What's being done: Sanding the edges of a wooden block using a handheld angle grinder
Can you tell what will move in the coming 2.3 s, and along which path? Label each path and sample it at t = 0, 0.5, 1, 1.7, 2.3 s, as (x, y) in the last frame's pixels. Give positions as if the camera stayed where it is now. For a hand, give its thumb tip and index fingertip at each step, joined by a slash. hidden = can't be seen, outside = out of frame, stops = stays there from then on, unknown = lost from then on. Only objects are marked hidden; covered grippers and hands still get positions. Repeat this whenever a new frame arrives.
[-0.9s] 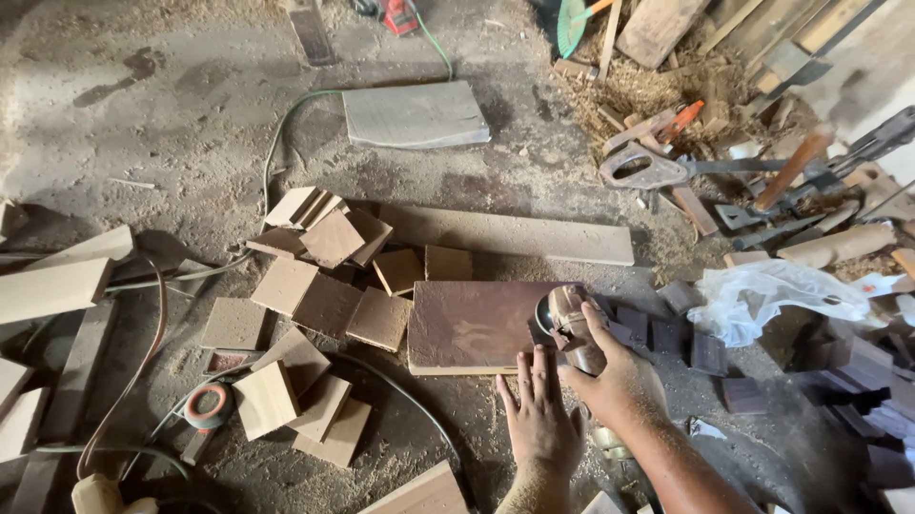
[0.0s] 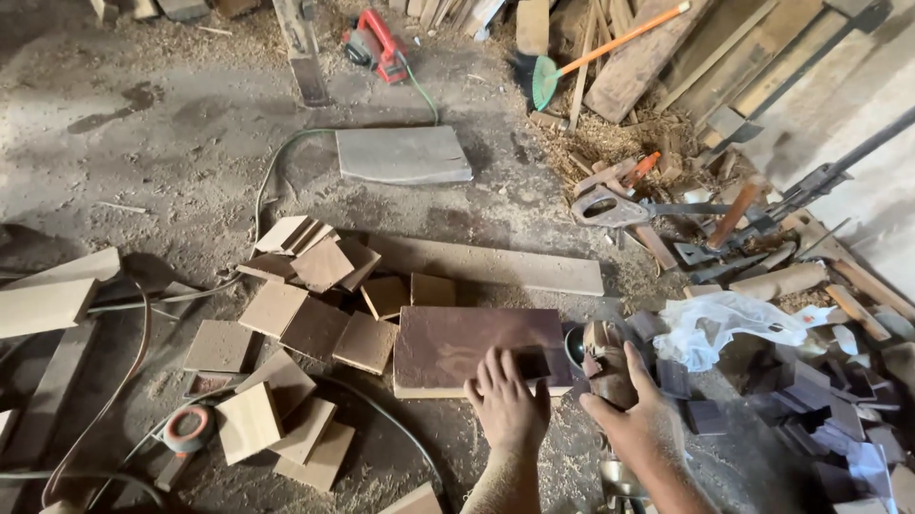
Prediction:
handheld angle grinder: (606, 364) (575, 356) (555, 356) stops
left hand: (543, 374)/(505, 355) (556, 421)/(533, 374) (555, 428)/(526, 379) stops
right hand: (584, 401)/(637, 346) (567, 396)/(602, 332) (547, 395)/(576, 333) (546, 397)/(573, 337) (550, 404)/(574, 340)

